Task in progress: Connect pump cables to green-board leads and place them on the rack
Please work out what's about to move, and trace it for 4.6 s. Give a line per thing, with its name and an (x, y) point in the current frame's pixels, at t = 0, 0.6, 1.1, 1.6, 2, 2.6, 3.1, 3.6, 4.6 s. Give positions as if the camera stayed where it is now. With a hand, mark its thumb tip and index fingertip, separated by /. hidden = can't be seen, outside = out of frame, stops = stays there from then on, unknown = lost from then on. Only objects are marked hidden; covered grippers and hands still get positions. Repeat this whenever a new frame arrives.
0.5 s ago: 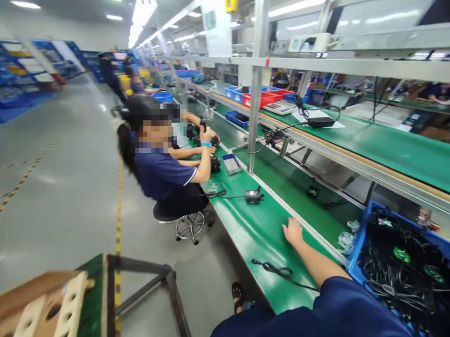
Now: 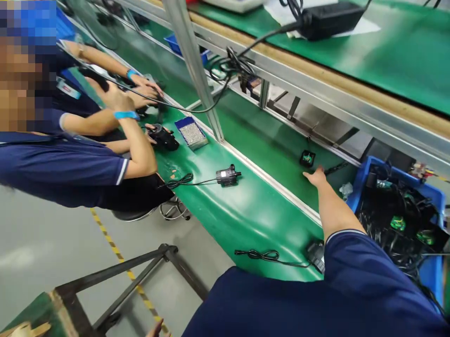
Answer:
black green-board module with lead: (307, 158) (278, 206) (278, 225) (278, 248) (289, 276) (278, 282) (291, 291) (288, 286) (275, 290)
black pump with cable: (226, 176) (226, 176) (229, 177) (231, 177) (237, 185) (243, 199) (243, 206) (241, 205) (234, 200)
left hand: (167, 331)/(162, 327) (183, 199)/(181, 185) unknown
right hand: (304, 174)/(321, 166) (284, 216)/(285, 219) (264, 220)/(272, 218) (255, 226)/(254, 223) (274, 262)/(272, 256) (252, 283)/(258, 270) (246, 275)/(247, 267) (244, 272)/(246, 264) (246, 276)/(244, 272)

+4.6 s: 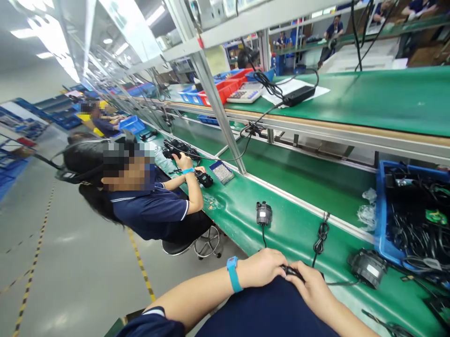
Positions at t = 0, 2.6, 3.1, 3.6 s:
black green-board module with lead: (314, 274) hidden hidden (235, 251)
left hand: (286, 272)/(286, 268) (269, 259)/(264, 261) (270, 240)/(270, 231) (242, 266)/(244, 245)

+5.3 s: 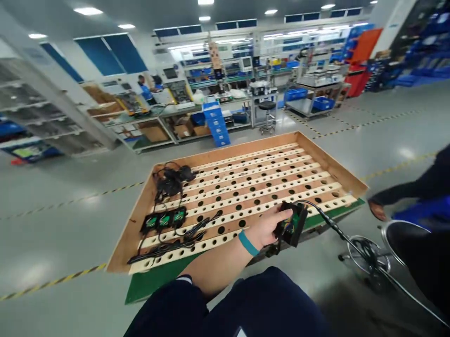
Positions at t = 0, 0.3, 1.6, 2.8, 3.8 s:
black green-board module with lead: (292, 223) (217, 214) (192, 218) (191, 219) (191, 207)
black pump with cable: hidden (332, 206) (176, 177) (172, 180) (174, 182)
left hand: (293, 212)/(293, 211) (215, 204)/(219, 204) (199, 222)/(181, 217) (193, 222)/(185, 220) (199, 212)/(191, 207)

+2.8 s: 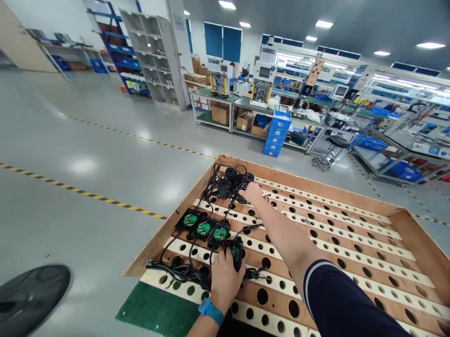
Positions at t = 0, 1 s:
black green-board module with lead: (236, 253) (243, 236)
left hand: (238, 260)/(228, 248) (250, 252)/(242, 235)
right hand: (241, 194)/(247, 194) (271, 205)/(270, 210)

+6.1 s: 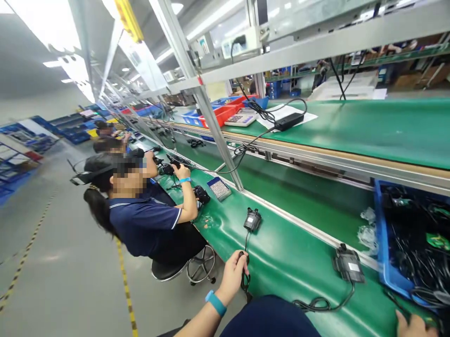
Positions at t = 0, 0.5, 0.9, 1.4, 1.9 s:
black green-board module with lead: (412, 335) (348, 312) (293, 292) (282, 277) (287, 281)
left hand: (246, 253)/(248, 257) (258, 267)/(262, 270) (258, 275)/(265, 274) (258, 270)/(263, 267) (263, 277)/(264, 275)

